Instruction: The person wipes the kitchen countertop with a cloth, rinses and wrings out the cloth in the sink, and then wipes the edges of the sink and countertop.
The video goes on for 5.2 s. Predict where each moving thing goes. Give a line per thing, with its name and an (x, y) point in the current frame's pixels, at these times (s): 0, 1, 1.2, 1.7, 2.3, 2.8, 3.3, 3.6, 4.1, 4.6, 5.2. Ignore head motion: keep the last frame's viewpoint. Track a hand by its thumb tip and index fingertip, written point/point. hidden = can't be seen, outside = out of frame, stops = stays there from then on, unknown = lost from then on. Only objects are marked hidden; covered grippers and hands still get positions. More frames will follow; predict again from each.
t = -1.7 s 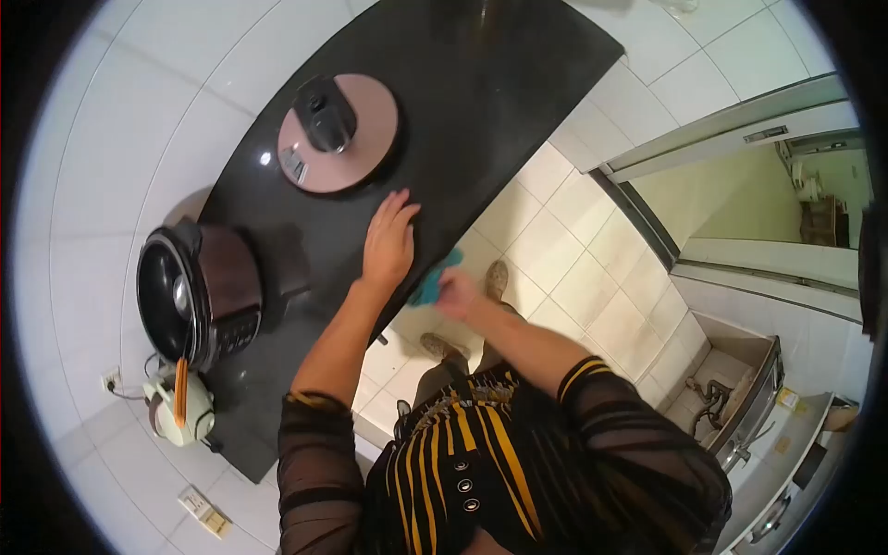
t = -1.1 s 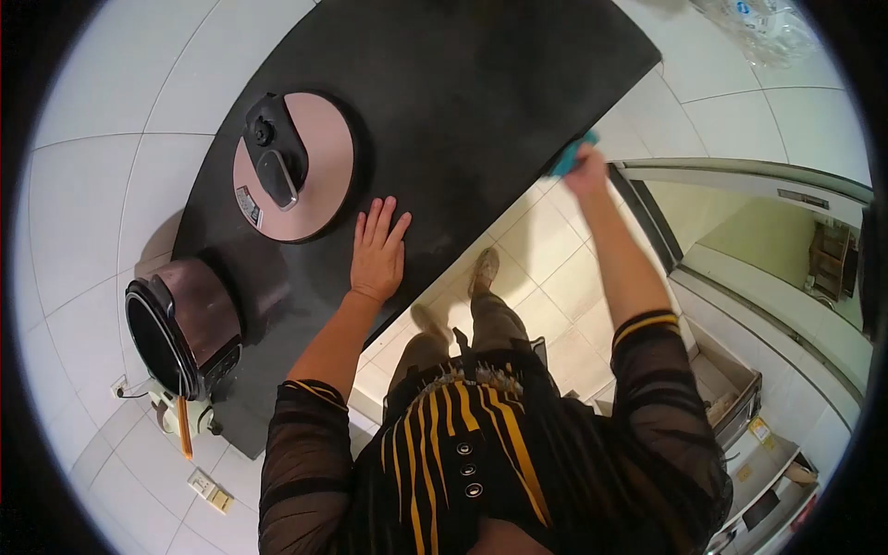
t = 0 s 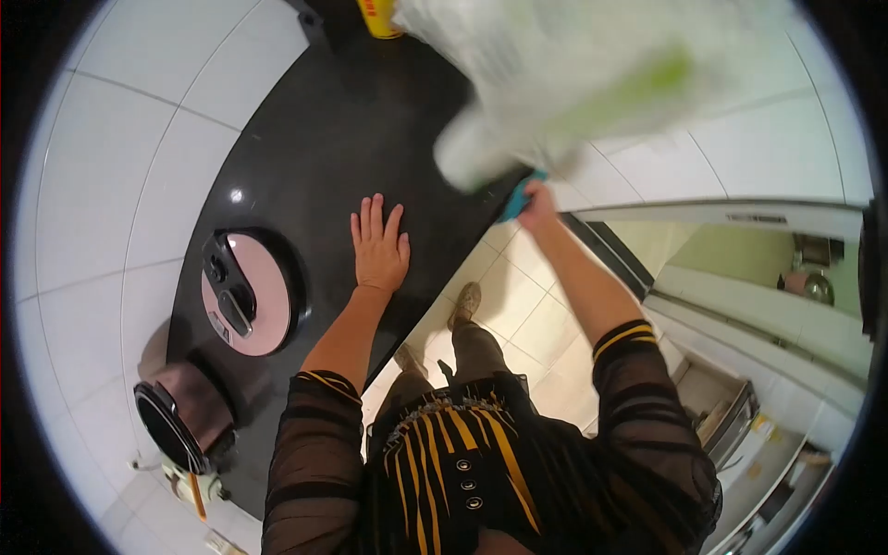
teal cleaning cloth: (520, 197) hidden hidden (490, 243) (527, 191) (508, 371) (580, 438) (638, 468) (660, 461) (711, 414) (738, 388)
right hand: (524, 187)/(530, 187) (507, 145)/(490, 145) (520, 130)/(500, 130) (503, 215)/(494, 202) (528, 176)/(516, 161) (531, 372)/(519, 349) (582, 454)/(583, 441) (608, 486)/(614, 475) (634, 494)/(636, 491) (708, 455)/(716, 451) (707, 448)/(715, 441)

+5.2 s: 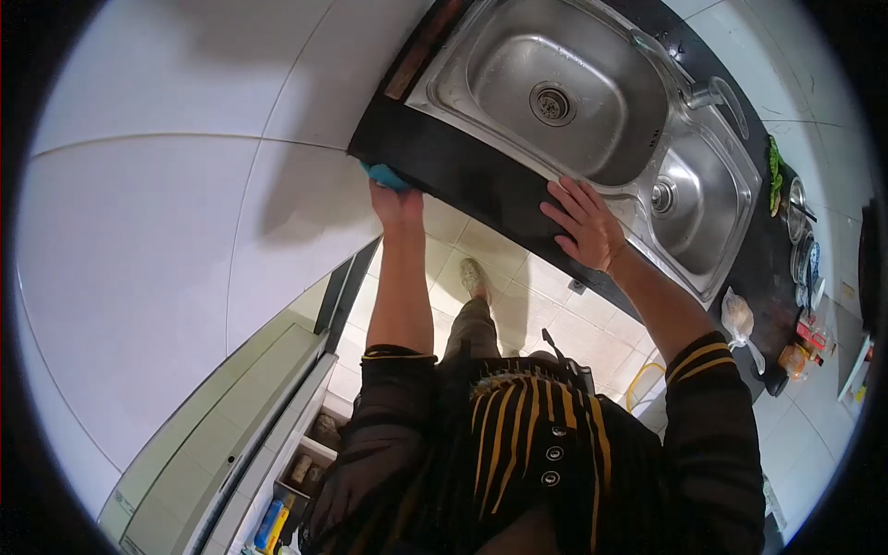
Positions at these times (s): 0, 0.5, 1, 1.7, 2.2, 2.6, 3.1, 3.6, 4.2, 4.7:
teal cleaning cloth: (384, 176) (439, 210) (495, 237) (466, 221) (617, 328) (592, 303) (644, 339) (649, 336) (688, 363) (649, 335)
small knotted plastic bag of food: (737, 318) (737, 318) (737, 318) (737, 318) (737, 318) (736, 310) (766, 225) stops
left hand: (375, 161)/(385, 140) (410, 188)/(426, 175) (470, 216)/(487, 199) (448, 206)/(465, 184) (603, 292)/(617, 285) (582, 283)/(595, 270) (633, 317)/(643, 312) (638, 323)/(643, 321) (645, 305)/(663, 289) (646, 309)/(666, 293)
right hand: (559, 242)/(544, 206) (561, 241)/(545, 204) (563, 240)/(548, 209) (561, 237)/(551, 207) (622, 303)/(621, 286) (736, 344)/(754, 332) (764, 278)/(773, 268) (642, 345)/(643, 332) (685, 369)/(690, 359) (651, 342)/(654, 328)

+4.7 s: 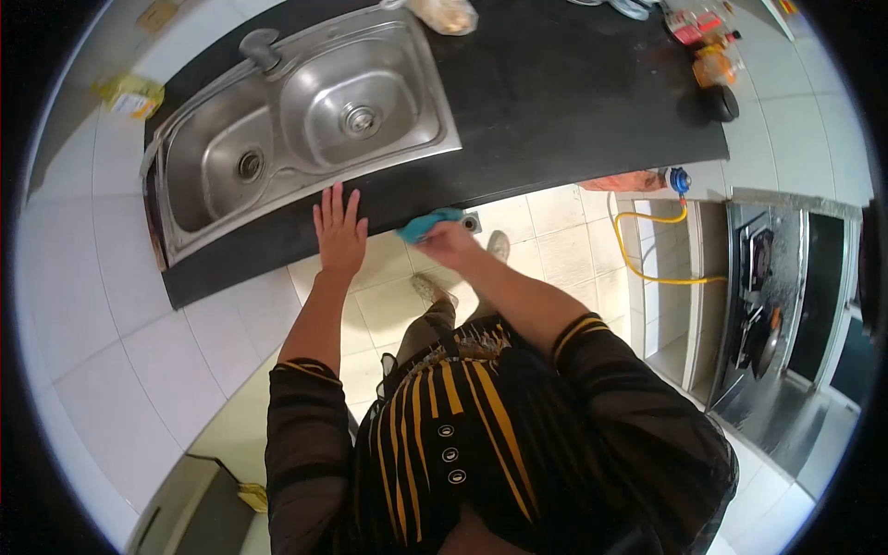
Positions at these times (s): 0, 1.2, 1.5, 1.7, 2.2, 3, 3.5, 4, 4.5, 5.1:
teal cleaning cloth: (429, 225) (618, 183) (694, 166) (677, 169) (646, 174) (700, 168) (717, 164) (668, 171) (713, 165) (675, 191)
right hand: (438, 229)/(432, 214) (624, 184)/(622, 179) (694, 167)/(695, 169) (679, 170)/(678, 168) (649, 174)/(649, 171) (701, 165)/(701, 167) (719, 162)/(718, 162) (672, 169)/(669, 168) (712, 162)/(711, 162) (685, 193)/(669, 178)

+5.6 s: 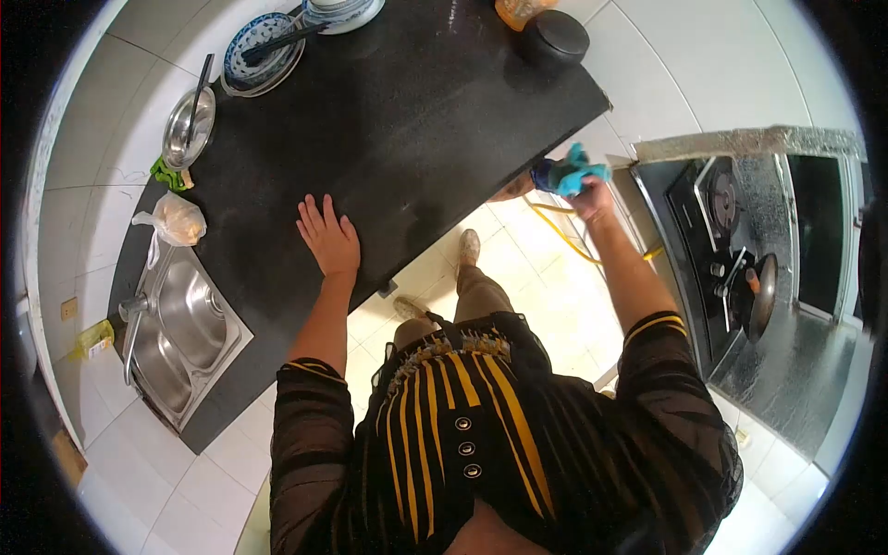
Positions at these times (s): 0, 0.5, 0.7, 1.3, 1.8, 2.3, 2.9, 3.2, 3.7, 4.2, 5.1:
teal cleaning cloth: (573, 172) (530, 173) (456, 229) (313, 369) (204, 397) (164, 420) (152, 413) (163, 406) (154, 368) (149, 367) (170, 367)
left hand: (342, 216)/(326, 195) (342, 219)/(324, 196) (339, 232)/(323, 209) (289, 428)/(284, 417) (190, 421)/(188, 404) (159, 432)/(154, 418) (149, 423)/(146, 414) (155, 413)/(155, 405) (146, 371)/(148, 363) (142, 376)/(146, 368) (162, 374)/(170, 366)
right hand: (582, 176)/(574, 164) (530, 176)/(521, 162) (455, 235)/(445, 219) (322, 361)/(316, 362) (217, 374)/(211, 373) (185, 358)/(188, 354) (145, 365)/(147, 363) (124, 337)/(115, 340) (125, 311)/(119, 318) (146, 360)/(149, 352) (156, 358)/(161, 353)

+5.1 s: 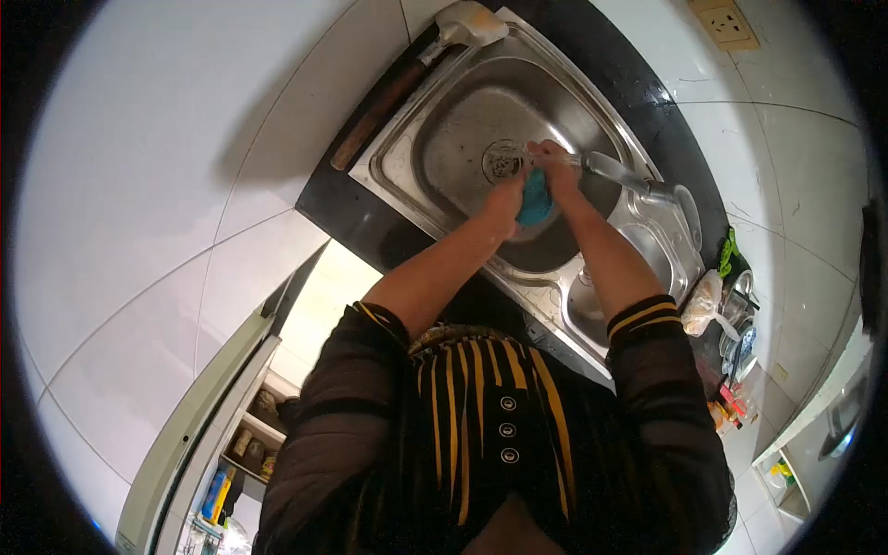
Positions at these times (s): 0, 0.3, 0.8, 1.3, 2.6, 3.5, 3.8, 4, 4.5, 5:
teal cleaning cloth: (534, 197) (515, 172) (514, 172) (512, 172) (543, 206) (529, 196) (516, 213) (524, 177) (532, 186) (517, 179)
left hand: (512, 165)/(519, 177) (475, 151)/(475, 155) (500, 157)/(519, 163) (484, 131)/(489, 136) (535, 151)/(539, 163) (510, 155)/(523, 166) (506, 152)/(517, 160) (519, 131)/(520, 145) (518, 162)/(516, 164) (514, 173)/(513, 164)
right hand: (533, 143)/(535, 151) (539, 163)/(537, 151) (498, 159)/(502, 157) (538, 169)/(536, 170) (542, 147)/(540, 147) (522, 145)/(523, 137) (512, 157)/(511, 150) (533, 151)/(529, 138) (546, 172)/(536, 168) (539, 181)/(536, 171)

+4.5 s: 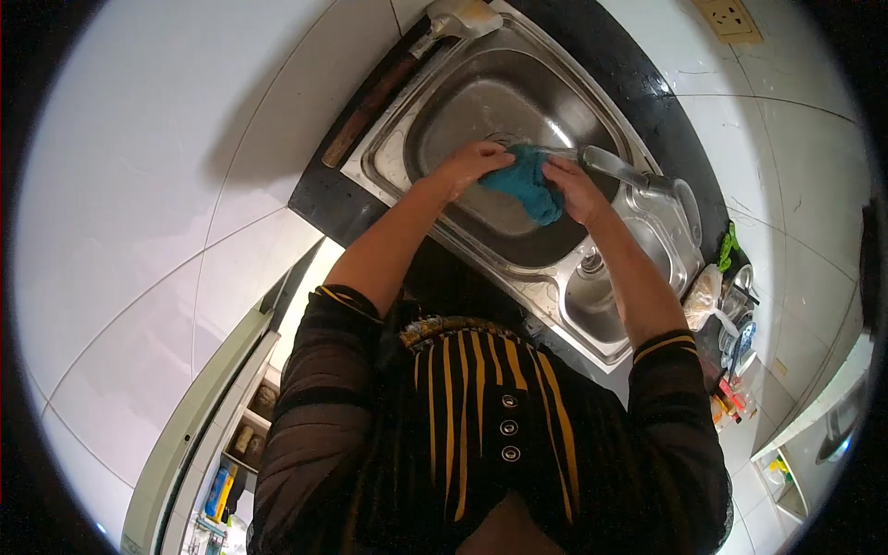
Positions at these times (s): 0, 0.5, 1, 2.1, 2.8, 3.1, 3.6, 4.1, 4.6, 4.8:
teal cleaning cloth: (527, 180) (512, 173) hidden (515, 160) (503, 182) (518, 151) (516, 156) (507, 211) (512, 180) (511, 176)
left hand: (513, 156)/(511, 158) (509, 167)/(508, 158) (496, 142)/(516, 154) (488, 139)/(489, 142) (497, 145)/(516, 151) (490, 137)/(508, 144) (496, 144)/(492, 137) (487, 138)/(506, 147) (498, 136)/(512, 147) (518, 152)/(515, 163)
right hand: (542, 166)/(532, 162) (535, 176)/(532, 164) (481, 175)/(489, 169) (536, 150)/(531, 150) (496, 138)/(502, 148) (480, 155)/(486, 159) (553, 133)/(543, 130) (476, 158)/(482, 154) (502, 131)/(509, 131) (513, 105)/(514, 111)

